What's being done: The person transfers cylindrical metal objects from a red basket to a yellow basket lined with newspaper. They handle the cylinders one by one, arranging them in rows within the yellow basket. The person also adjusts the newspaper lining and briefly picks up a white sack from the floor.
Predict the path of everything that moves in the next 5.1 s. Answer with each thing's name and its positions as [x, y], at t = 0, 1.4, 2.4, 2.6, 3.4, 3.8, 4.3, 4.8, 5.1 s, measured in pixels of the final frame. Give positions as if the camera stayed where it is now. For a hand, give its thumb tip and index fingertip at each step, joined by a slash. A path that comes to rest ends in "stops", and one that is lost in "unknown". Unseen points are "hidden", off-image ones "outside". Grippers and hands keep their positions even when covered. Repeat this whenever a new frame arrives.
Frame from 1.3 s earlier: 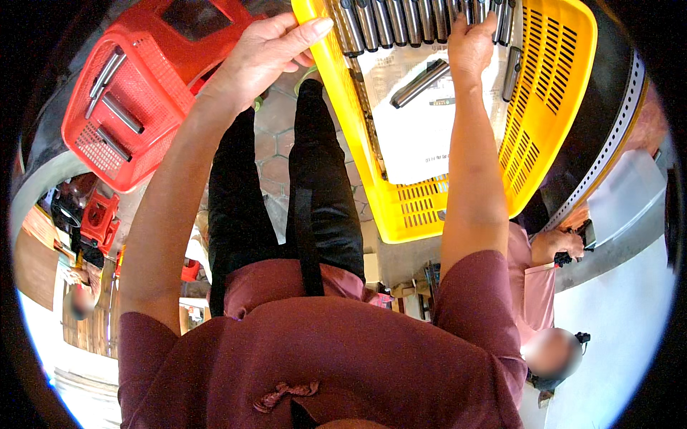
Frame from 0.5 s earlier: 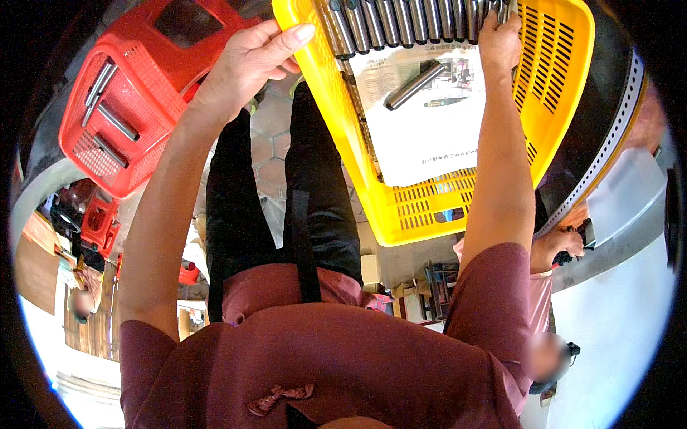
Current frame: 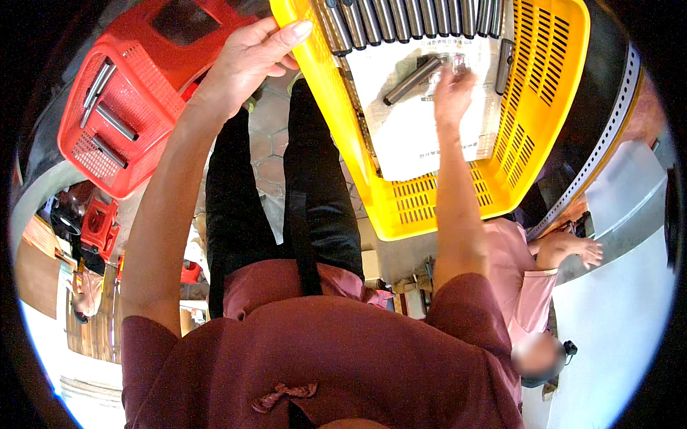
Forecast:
steel cylinder with black ends: [412, 82] [483, 64] [479, 8] [485, 6] hidden hidden hidden hidden hidden
steel cylinder with black ends: [116, 121] [116, 121] [116, 121] [116, 121] [116, 121] [121, 105] [147, 177] [357, 109] [410, 66]
left hand: [303, 26]/[310, 31] [428, 116]/[443, 85] [350, 162]/[367, 139] [319, 182]/[332, 156] [107, 159]/[102, 155] [134, 111]/[127, 113] [162, 193]/[149, 162] [332, 168]/[324, 122] [336, 151]/[331, 125]
right hand: [444, 63]/[459, 70] [474, 67]/[468, 66] [484, 7]/[491, 3] [481, 9]/[494, 4] [137, 164]/[131, 152] [119, 154]/[120, 141] [151, 140]/[186, 90] [335, 119]/[363, 100] [395, 75]/[395, 76]

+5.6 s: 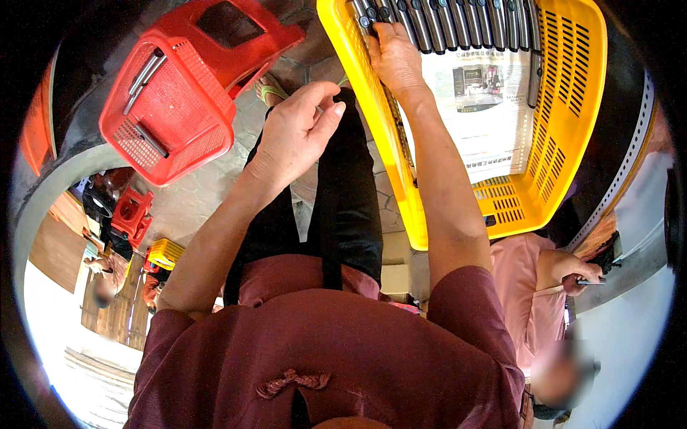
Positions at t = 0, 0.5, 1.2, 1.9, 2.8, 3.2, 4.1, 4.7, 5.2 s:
steel cylinder with black ends: [367, 24] [367, 19] [376, 60] hidden hidden [363, 28] stops
left hand: [339, 107]/[332, 93] [336, 89]/[331, 78] [334, 52]/[334, 40] [403, 15]/[373, 11] [411, 33]/[372, 11] [425, 66]/[393, 33] [428, 114]/[438, 95] [426, 112]/[436, 98] [429, 108]/[436, 92]
right hand: [368, 38]/[376, 28] [366, 29]/[376, 32] [382, 82]/[394, 73] [389, 101]/[397, 85] [381, 74]/[385, 64] [408, 59]/[412, 46] [372, 32]/[375, 8] [384, 77]/[370, 47] [381, 64]/[366, 36]

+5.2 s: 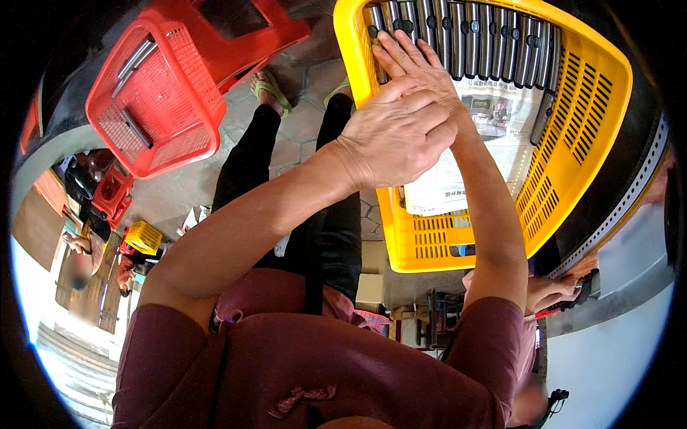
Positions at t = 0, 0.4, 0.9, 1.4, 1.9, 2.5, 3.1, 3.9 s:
left hand: [436, 143]/[447, 128] [428, 143]/[443, 126] [426, 142]/[440, 123] [423, 140]/[439, 123] [424, 138]/[437, 121] [424, 134]/[435, 120] [424, 134]/[434, 119] [314, 194]/[315, 181]
right hand: [389, 81]/[379, 49] [383, 54]/[377, 24] [505, 53]/[530, 44] [516, 45]/[533, 39] [524, 46]/[532, 45] [522, 50]/[528, 53] [523, 46]/[528, 48] [511, 145]/[517, 126]

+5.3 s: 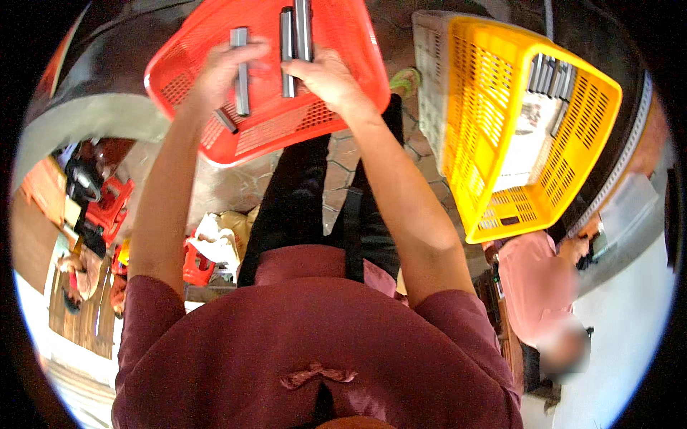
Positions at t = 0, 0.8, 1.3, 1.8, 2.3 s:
steel cylinder with black ends: [304, 30] [550, 139] [556, 110] [557, 105] [580, 131]
pair of steel cylinders: [240, 71] [323, 119] [481, 139] [498, 138] [495, 147]
left hand: [265, 44]/[265, 48] [305, 111]/[312, 90] [470, 136]/[450, 118] [488, 138]/[467, 119] [486, 146]/[472, 138]
right hand: [283, 66]/[287, 69] [522, 148]/[534, 146] [547, 122]/[553, 128] [548, 111]/[553, 117] [500, 139]/[498, 123]

